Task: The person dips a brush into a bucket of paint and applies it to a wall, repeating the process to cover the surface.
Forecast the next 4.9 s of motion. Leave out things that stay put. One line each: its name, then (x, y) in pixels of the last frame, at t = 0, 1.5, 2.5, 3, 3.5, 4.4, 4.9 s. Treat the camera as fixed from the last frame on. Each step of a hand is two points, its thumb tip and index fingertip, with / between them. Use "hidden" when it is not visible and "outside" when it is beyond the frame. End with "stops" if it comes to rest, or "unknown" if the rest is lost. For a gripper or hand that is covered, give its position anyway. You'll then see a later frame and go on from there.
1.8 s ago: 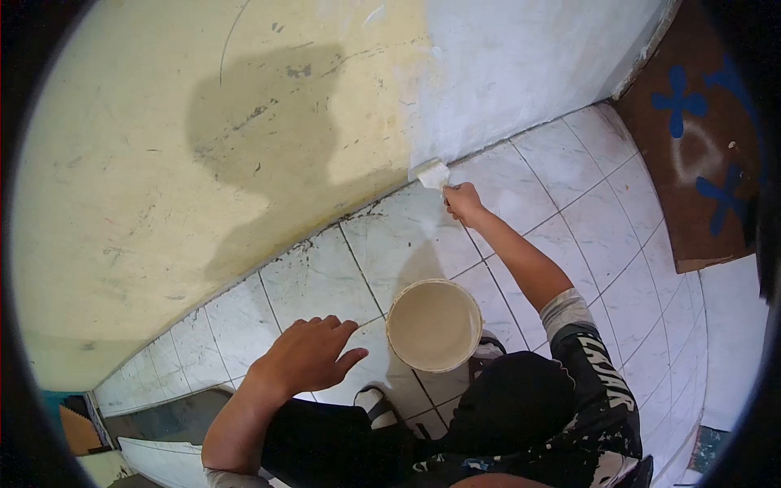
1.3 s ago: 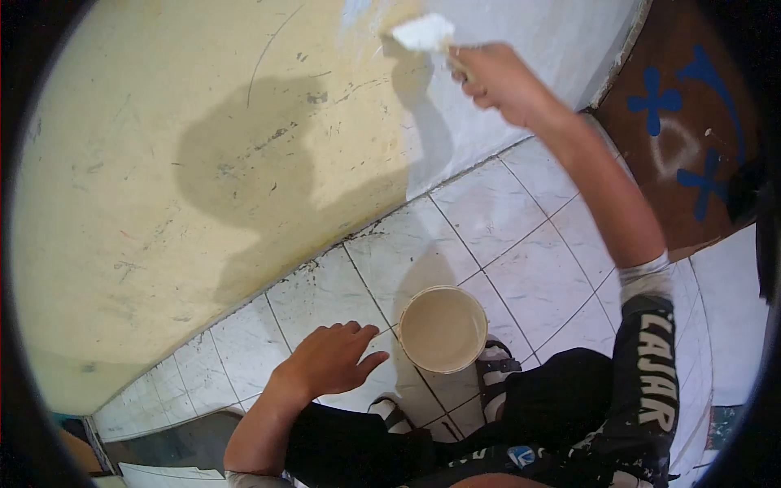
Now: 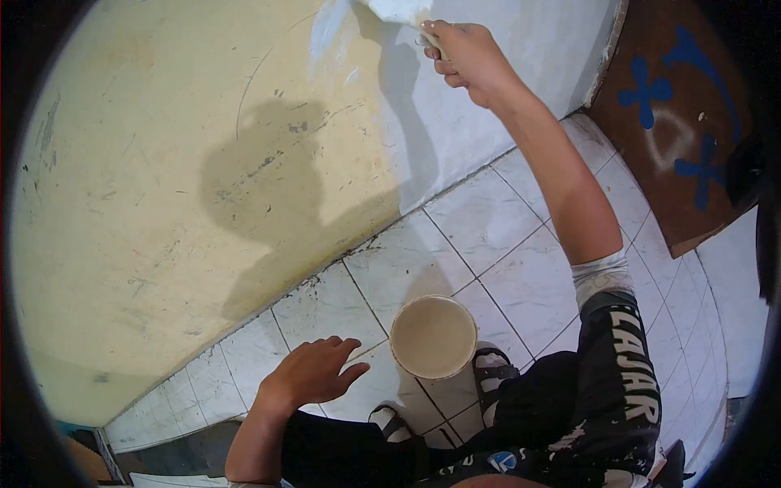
paintbrush with wooden handle: (409, 12) (414, 46) (388, 75) (415, 179) (410, 278) (423, 333) (419, 335)
left hand: (366, 367)/(354, 348) (365, 377)/(353, 356) (365, 383)/(353, 361) (364, 383)/(351, 365) (342, 382)/(333, 364) stops
right hand: (419, 30)/(426, 54) (435, 63)/(435, 80) (401, 92)/(406, 108) (426, 191)/(431, 206) (441, 266)/(439, 256) (443, 335)/(440, 334) (439, 337)/(437, 337)

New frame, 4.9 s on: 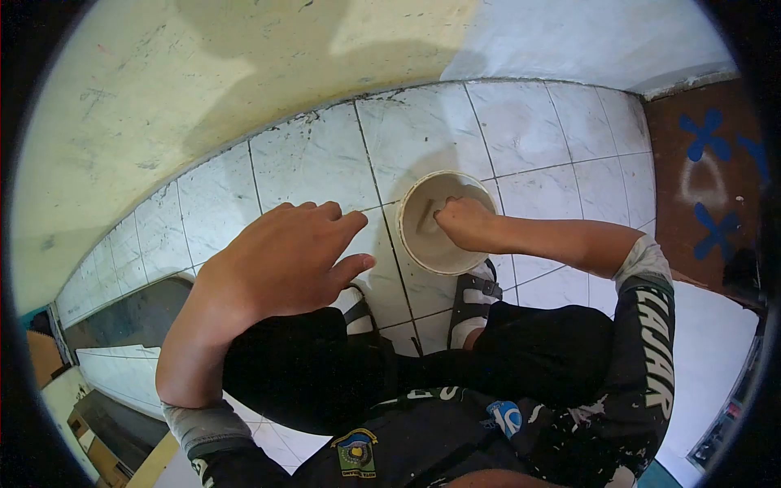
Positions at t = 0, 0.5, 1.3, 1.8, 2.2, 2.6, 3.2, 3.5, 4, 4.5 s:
paintbrush with wooden handle: (432, 216) (430, 223) (434, 233) (464, 215) (487, 213) (489, 196) outside hidden outside hidden
right hand: (455, 226)/(450, 225) (452, 227)/(448, 226) (457, 231)/(455, 229) (494, 204)/(500, 208) (523, 198)/(524, 209) (527, 190)/(517, 205) (594, 25)/(594, 28) unknown

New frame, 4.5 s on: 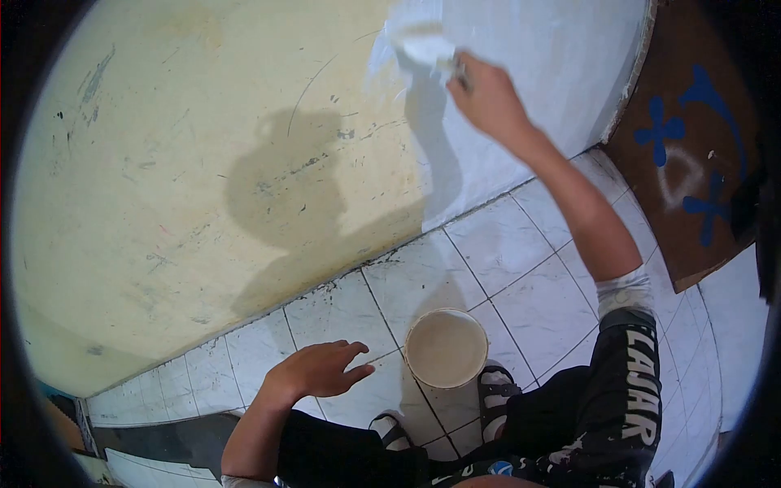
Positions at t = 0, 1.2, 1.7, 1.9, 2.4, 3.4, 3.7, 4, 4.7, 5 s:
paintbrush with wooden handle: (433, 50) (403, 22) (412, 151) (389, 65) (394, 124) (408, 59) (438, 191) (445, 85) (442, 151) (425, 209)
right hand: (451, 80)/(456, 63) (421, 53)/(428, 41) (428, 163)/(432, 154) (409, 81)/(415, 69) (405, 164)/(409, 146) (418, 98)/(422, 77) (452, 208)/(455, 197) (469, 94)/(474, 85) (457, 178)/(459, 166) (439, 220)/(440, 207)

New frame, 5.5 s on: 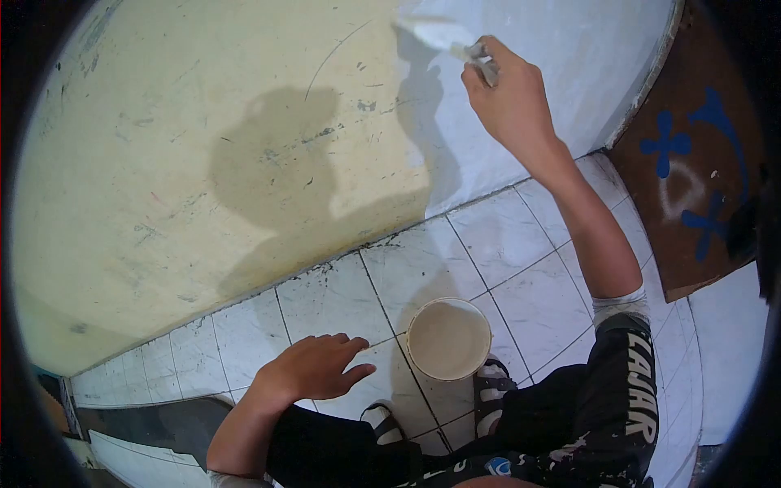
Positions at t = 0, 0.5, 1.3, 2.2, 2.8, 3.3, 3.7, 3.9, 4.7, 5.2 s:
paintbrush with wooden handle: (447, 38) (431, 219) (468, 53) (453, 166) (452, 129) (530, 56) (512, 83) (491, 156) (482, 3) (444, 126)
right hand: (469, 70)/(474, 57) (442, 235)/(442, 224) (479, 90)/(484, 78) (462, 176)/(463, 170) (457, 162)/(461, 149) (538, 91)/(546, 87) (522, 109)/(529, 97) (502, 175)/(506, 165) (499, 37)/(502, 32) (453, 158)/(458, 147)

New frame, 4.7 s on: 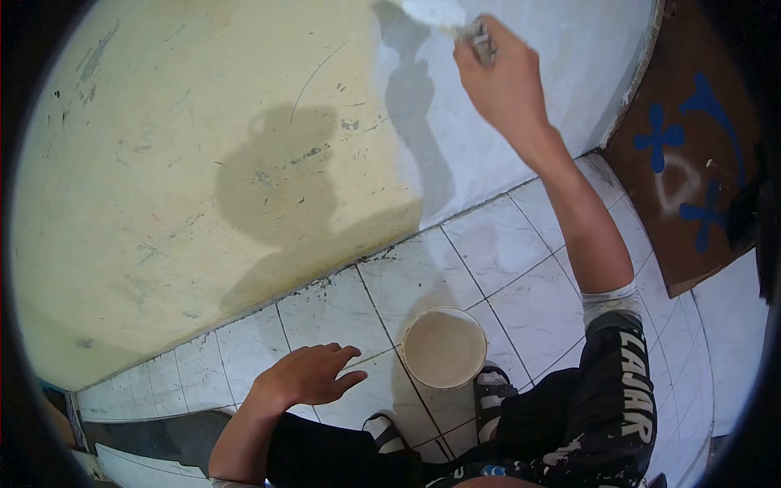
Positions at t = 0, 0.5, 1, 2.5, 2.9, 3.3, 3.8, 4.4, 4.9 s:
paintbrush with wooden handle: (444, 16) (425, 139) (424, 225) (430, 350) (436, 353) (462, 337) (468, 329) (443, 257) (404, 75)
right hand: (463, 48)/(468, 42) (436, 170)/(441, 159) (447, 225)/(445, 211) (444, 356)/(444, 353) (452, 346)/(447, 342) (480, 322)/(484, 323) (489, 310)/(492, 314) (473, 249)/(480, 259) (435, 109)/(435, 104)

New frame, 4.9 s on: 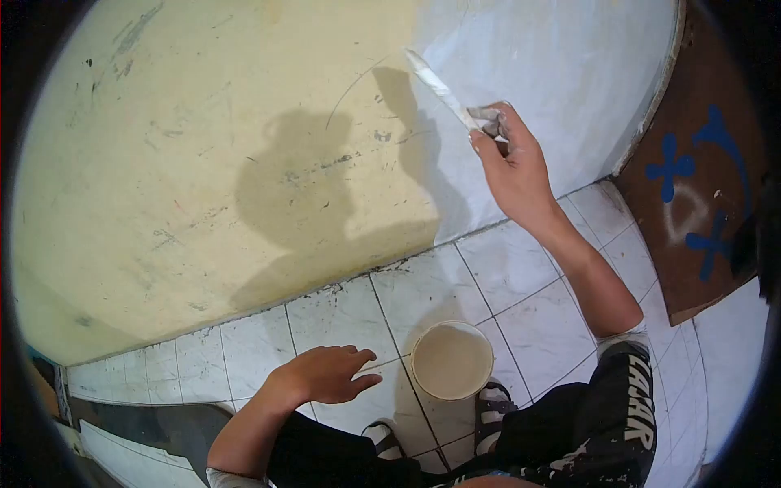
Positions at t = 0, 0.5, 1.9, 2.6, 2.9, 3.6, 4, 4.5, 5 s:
paintbrush with wooden handle: (447, 96) (403, 42) (418, 209) (417, 111) (421, 211) (435, 77) (425, 175) (439, 172) (443, 168)
right hand: (472, 131)/(471, 126) (420, 86)/(424, 53) (431, 227)/(432, 216) (427, 153)/(429, 125) (431, 239)/(431, 223) (446, 124)/(448, 104) (433, 210)/(435, 189) (454, 185)/(459, 177) (454, 201)/(456, 181)

